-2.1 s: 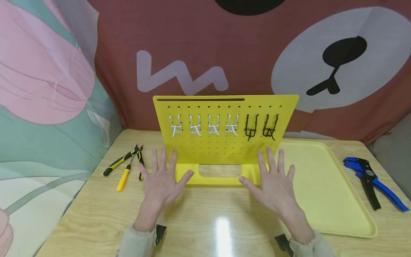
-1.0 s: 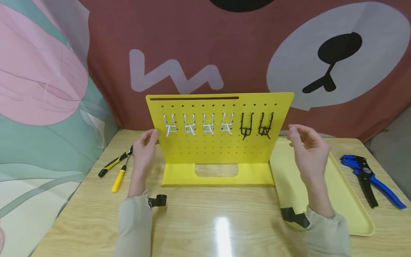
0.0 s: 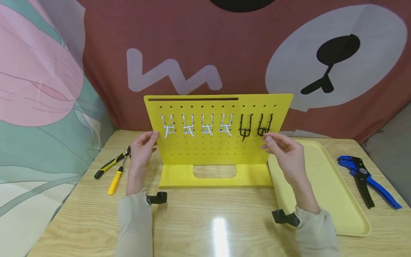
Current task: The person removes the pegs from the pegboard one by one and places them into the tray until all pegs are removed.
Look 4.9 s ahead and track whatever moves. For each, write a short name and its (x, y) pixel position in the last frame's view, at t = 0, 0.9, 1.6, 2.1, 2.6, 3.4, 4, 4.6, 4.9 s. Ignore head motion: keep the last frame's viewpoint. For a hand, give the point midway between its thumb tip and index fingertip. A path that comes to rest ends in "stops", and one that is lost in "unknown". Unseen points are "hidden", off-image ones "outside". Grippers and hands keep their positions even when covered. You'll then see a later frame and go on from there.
black wire peg hook: (264, 127) (260, 139) (276, 157) (289, 160) (284, 161) stops
right hand: (268, 137) (273, 140) (292, 152) (301, 153) (294, 152) (288, 148) (288, 142) (254, 150) (248, 142)

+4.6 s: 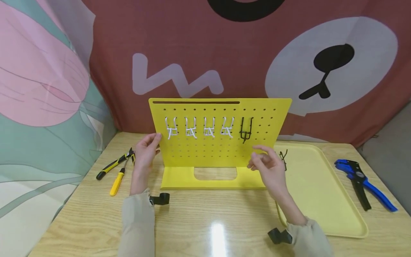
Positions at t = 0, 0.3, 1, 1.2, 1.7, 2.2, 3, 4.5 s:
black wire peg hook: (246, 131) (246, 131) (247, 129) (247, 129) (245, 130) (244, 133) (248, 148) (295, 150)
right hand: (254, 152) (249, 144) (242, 142) (241, 142) (244, 141) (250, 139) (259, 146) (312, 140)

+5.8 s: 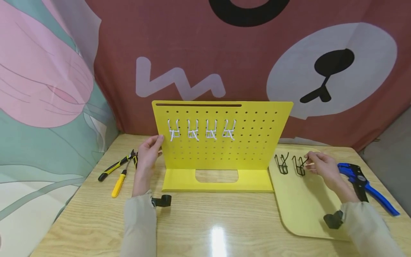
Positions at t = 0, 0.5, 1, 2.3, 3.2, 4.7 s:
white wire peg hook: (229, 131) (229, 131) (229, 131) (229, 131) (229, 129) (230, 145)
right hand: (309, 155) (305, 155) (318, 141) (238, 141) (231, 137) (238, 145)

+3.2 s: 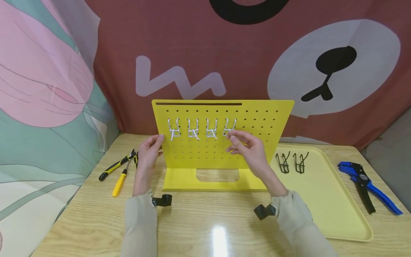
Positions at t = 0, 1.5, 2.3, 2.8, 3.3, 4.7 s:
white wire peg hook: (230, 128) (231, 144) (264, 152) (297, 148) (320, 149) (316, 171)
right hand: (232, 136) (239, 144) (275, 153) (309, 147) (334, 146) (325, 163)

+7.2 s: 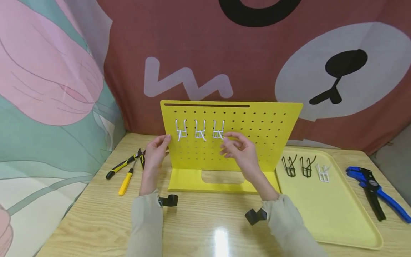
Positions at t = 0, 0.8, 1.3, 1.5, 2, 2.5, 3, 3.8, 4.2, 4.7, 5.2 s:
white wire peg hook: (218, 131) (219, 129) (218, 130) (217, 131) (217, 144) (230, 158) (259, 162) (292, 181) (296, 188) stops
right hand: (225, 137) (217, 136) (217, 138) (218, 138) (224, 143) (239, 152) (268, 157) (300, 174) (303, 179) (302, 183) (300, 178)

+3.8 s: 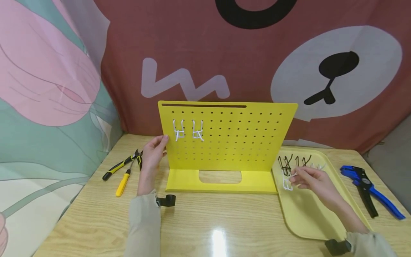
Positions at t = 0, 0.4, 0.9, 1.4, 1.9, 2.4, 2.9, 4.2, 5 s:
white wire peg hook: (288, 179) (292, 187) stops
right hand: (296, 173) (299, 178) (298, 182) (296, 177) (269, 175) (236, 167) (223, 148) (199, 138) (200, 141)

